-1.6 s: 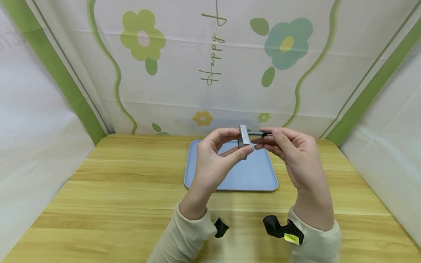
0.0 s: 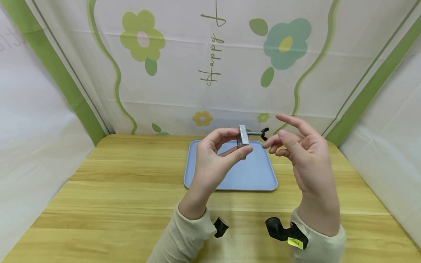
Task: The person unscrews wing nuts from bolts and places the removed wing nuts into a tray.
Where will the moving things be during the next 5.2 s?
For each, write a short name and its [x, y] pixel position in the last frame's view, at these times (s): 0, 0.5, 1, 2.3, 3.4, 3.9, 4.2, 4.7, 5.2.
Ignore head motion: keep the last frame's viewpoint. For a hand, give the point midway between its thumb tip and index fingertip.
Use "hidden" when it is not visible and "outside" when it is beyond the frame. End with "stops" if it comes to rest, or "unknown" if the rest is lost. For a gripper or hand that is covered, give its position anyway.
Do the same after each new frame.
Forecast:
silver metal bracket with bolt: [243, 135] [244, 135] [243, 135] [244, 135] [244, 135] [242, 135] [241, 134] [229, 137] [223, 140]
black wing nut: [264, 134] [264, 134] [263, 133] [265, 134] [264, 133] [265, 133] [264, 134] [256, 138] [242, 154]
right hand: [279, 126] [265, 132] [263, 132] [274, 129] [262, 132] [263, 131] [264, 134] [255, 140] [242, 157]

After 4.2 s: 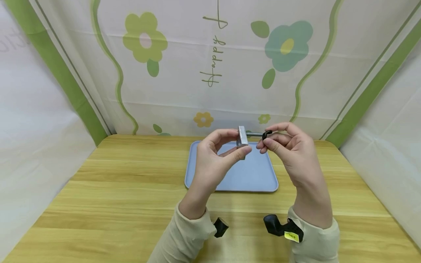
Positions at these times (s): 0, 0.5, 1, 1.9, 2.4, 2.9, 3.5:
silver metal bracket with bolt: [243, 136] [230, 138] [225, 142] [220, 154] [222, 161] [225, 175] [231, 196]
black wing nut: [266, 135] [257, 139] [243, 155] [237, 160] hidden hidden [238, 162]
left hand: [244, 142] [232, 140] [226, 142] [219, 150] [219, 156] [223, 169] [226, 190]
right hand: [266, 135] [257, 141] [243, 158] [238, 164] [229, 161] [231, 170] [236, 190]

